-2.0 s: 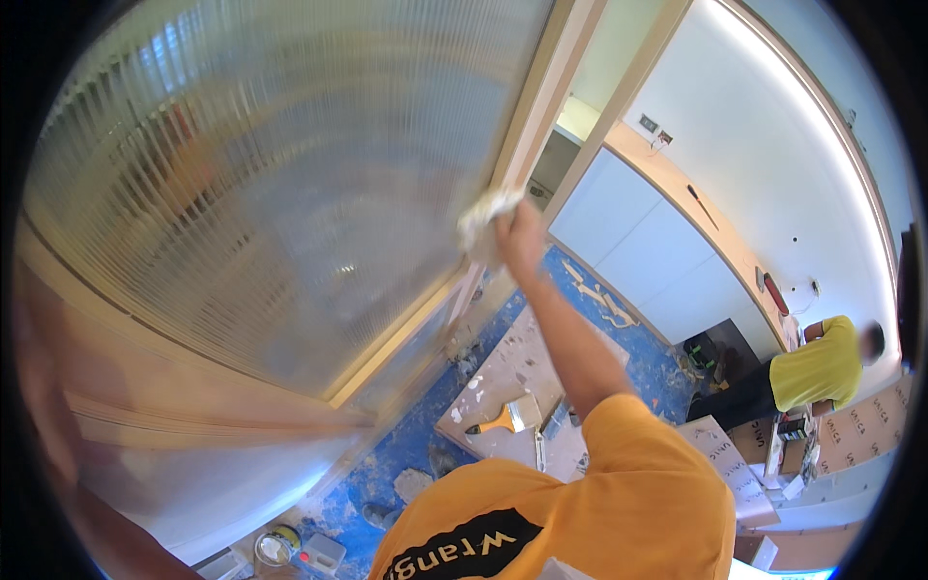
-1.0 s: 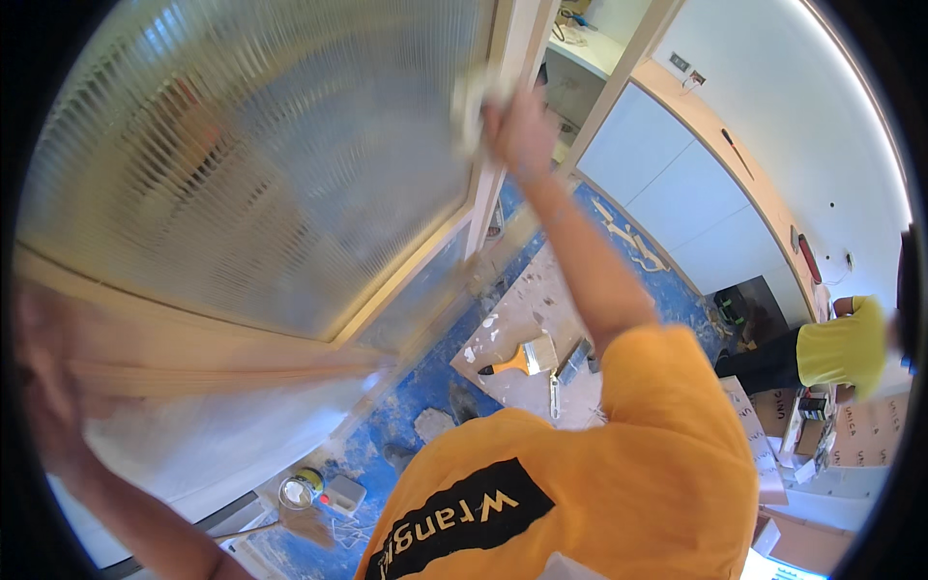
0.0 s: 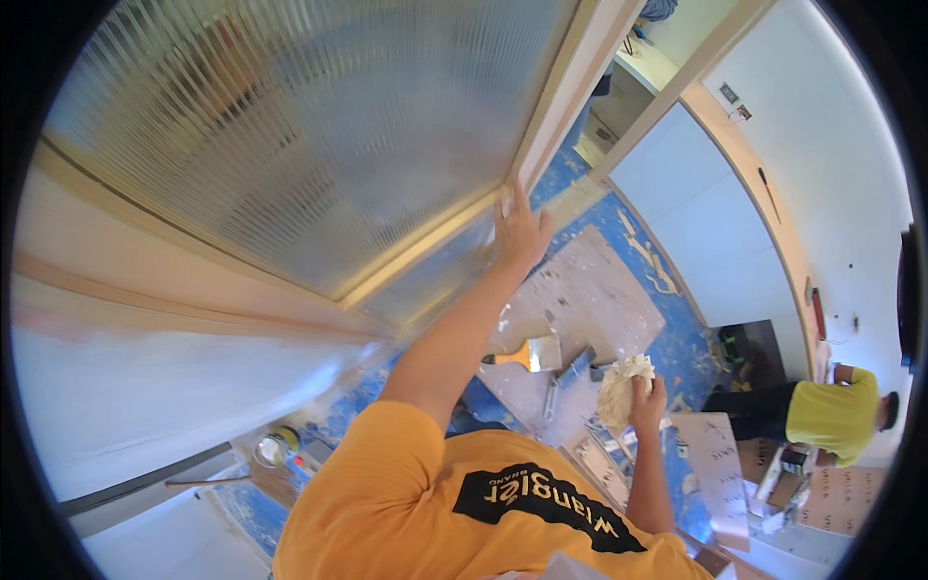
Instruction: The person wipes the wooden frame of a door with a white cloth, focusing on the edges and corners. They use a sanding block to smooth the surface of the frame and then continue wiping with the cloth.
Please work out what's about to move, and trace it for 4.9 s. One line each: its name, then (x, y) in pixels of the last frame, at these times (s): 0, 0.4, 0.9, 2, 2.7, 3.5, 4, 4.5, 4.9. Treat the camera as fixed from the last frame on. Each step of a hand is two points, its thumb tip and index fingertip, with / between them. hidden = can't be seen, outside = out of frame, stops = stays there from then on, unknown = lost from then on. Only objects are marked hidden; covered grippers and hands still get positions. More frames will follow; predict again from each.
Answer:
white cloth: (622, 390) (530, 283) outside (390, 253) (493, 135) outside (216, 53) (393, 273) (454, 345)
left hand: (555, 220)/(533, 179) (476, 80)/(483, 2) unknown
right hand: (638, 378)/(642, 381) (553, 275)/(560, 260) unknown

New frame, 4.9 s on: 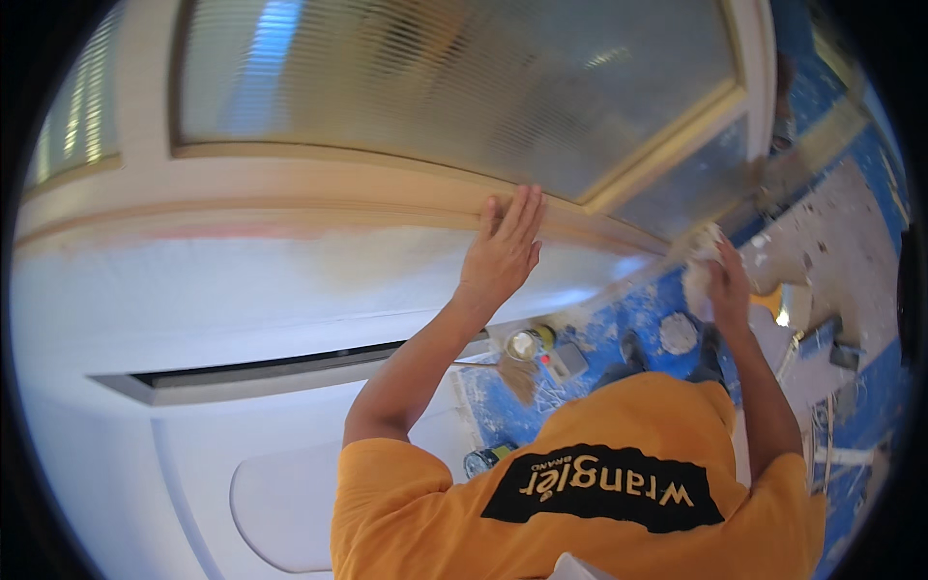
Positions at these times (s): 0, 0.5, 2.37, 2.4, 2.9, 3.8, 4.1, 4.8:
white cloth: (702, 270) (648, 232) (628, 275) (641, 280) (706, 283) (691, 271) (611, 227) (189, 230)
left hand: (537, 245)/(544, 200) (334, 199)/(318, 153) (359, 185)/(345, 149) (403, 192)/(391, 160) (146, 173)/(98, 213) (40, 235)/(41, 243) (58, 221)/(55, 228) unknown
right hand: (719, 266)/(718, 244) (660, 214)/(661, 190) (617, 253)/(614, 227) (642, 263)/(640, 239) (716, 261)/(713, 243) (699, 246)/(692, 226) (621, 196)/(616, 169) (199, 237)/(145, 230)

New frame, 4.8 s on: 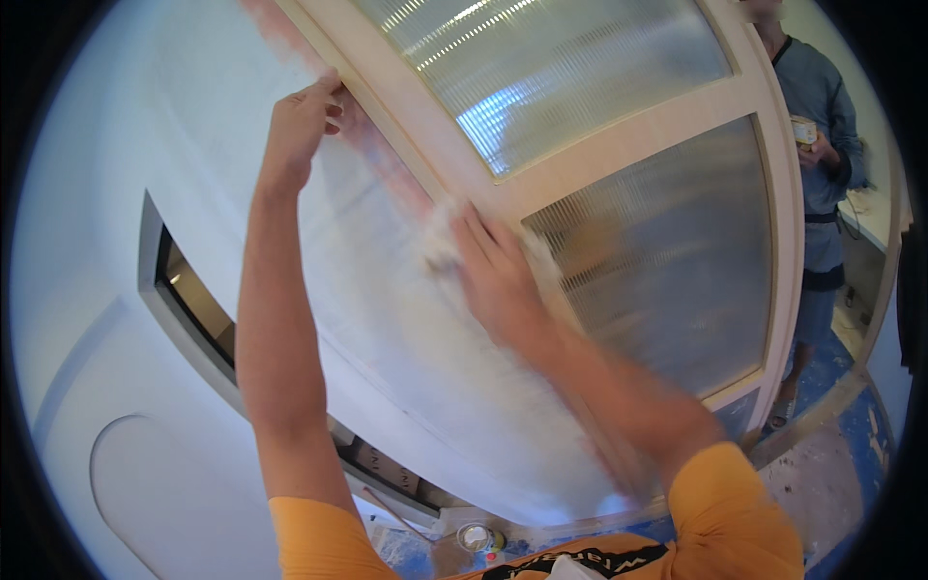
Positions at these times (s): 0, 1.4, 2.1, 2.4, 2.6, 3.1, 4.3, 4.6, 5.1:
white cloth: (478, 254) (391, 152) (361, 92) (365, 113) (377, 137) (374, 144) (360, 114) (510, 269) (366, 121)
left hand: (331, 67)/(347, 85) (296, 74)/(337, 71) (289, 68)/(336, 61) (286, 72)/(332, 70) (278, 74)/(324, 70) (274, 84)/(324, 76) (294, 77)/(325, 68) (307, 80)/(329, 73) (319, 82)/(330, 65)
right hand: (467, 263)/(459, 216) (404, 168)/(387, 131) (365, 116)/(362, 88) (368, 132)/(365, 102) (383, 160)/(383, 132) (384, 165)/(376, 129) (370, 130)/(363, 101) (481, 294)/(473, 238) (379, 165)/(376, 143)

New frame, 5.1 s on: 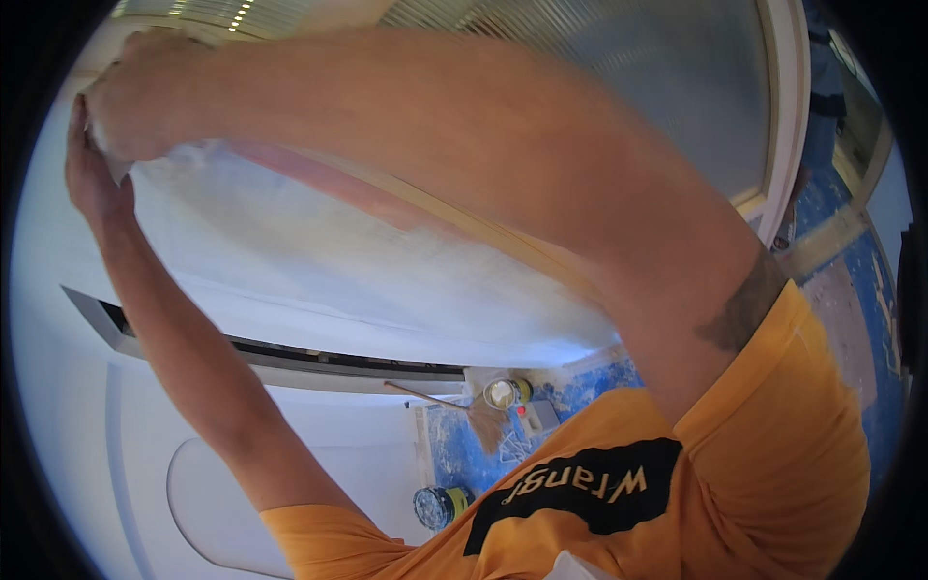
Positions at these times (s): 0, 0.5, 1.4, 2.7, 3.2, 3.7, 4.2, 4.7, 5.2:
white cloth: (116, 123) (547, 272) (551, 267) (325, 183) (203, 140) (373, 193) (555, 278) (410, 226) (655, 378)
left hand: (82, 119)/(89, 90) (340, 192)/(366, 160) (276, 153)/(298, 112) (172, 166)/(165, 111) (143, 187)/(121, 141) (210, 140)/(223, 92) (377, 205)/(399, 164) (250, 173)/(270, 116) (557, 311)/(576, 282)
right hand: (151, 148)/(144, 125) (541, 294)/(525, 267) (576, 269)/(570, 232) (324, 202)/(300, 154) (210, 156)/(198, 118) (388, 213)/(364, 173) (563, 290)/(550, 263) (402, 245)/(398, 201) (660, 365)/(662, 348)

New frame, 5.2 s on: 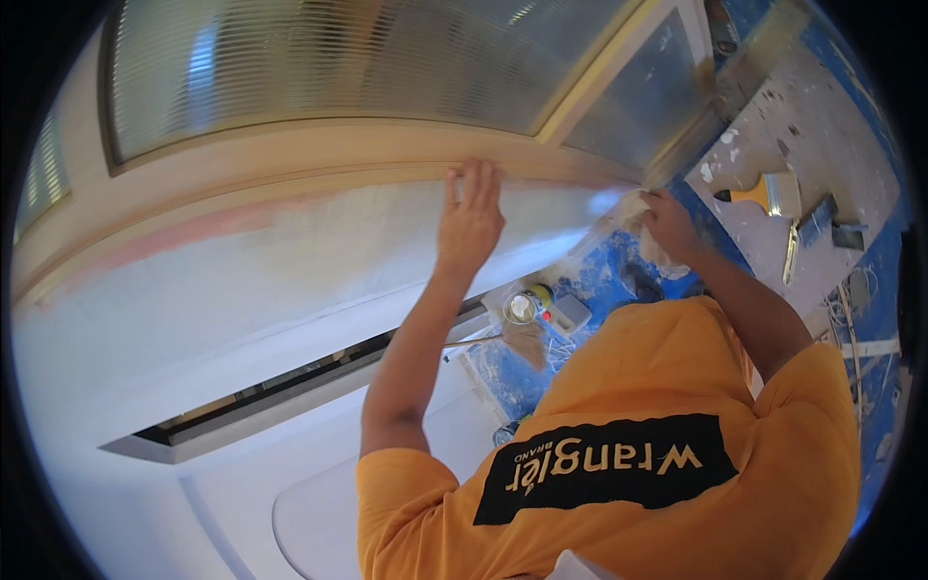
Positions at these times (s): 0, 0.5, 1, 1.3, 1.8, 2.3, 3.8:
white cloth: (647, 232) (703, 233) (712, 227) (743, 232) (755, 235) (350, 104) (416, 133)
left hand: (493, 208)/(495, 167) (432, 197)/(438, 161) unknown
right hand: (645, 215)/(640, 195) (709, 220)/(707, 201) (717, 212)/(713, 191) (750, 218)/(749, 197) (757, 218)/(752, 197) (353, 91)/(294, 109) (473, 155)/(447, 161)

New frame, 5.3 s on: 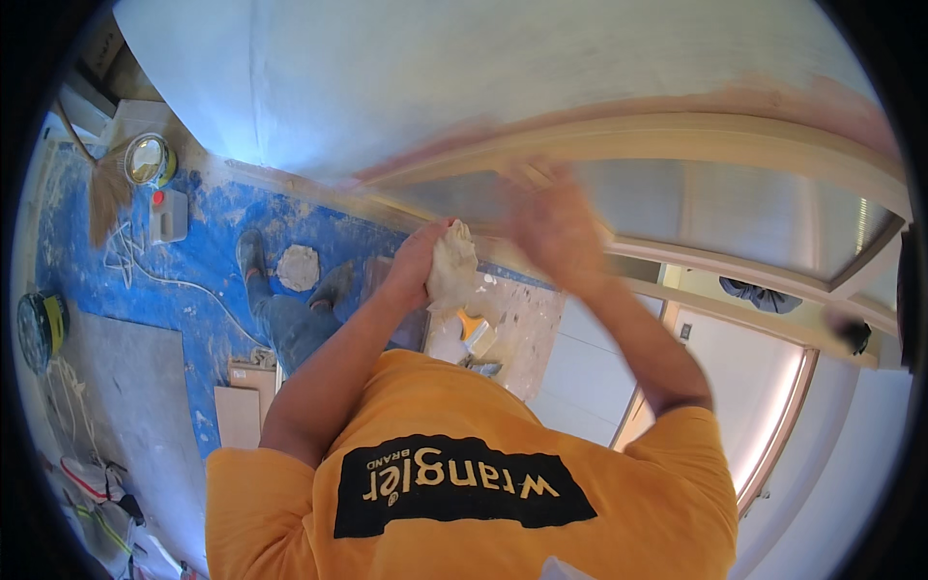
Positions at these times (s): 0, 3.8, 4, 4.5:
white cloth: (452, 267) (708, 142) (764, 133) (827, 111)
left hand: (433, 221)/(454, 223) (727, 173)/(753, 120) (753, 172)/(787, 119) (825, 180)/(854, 143)

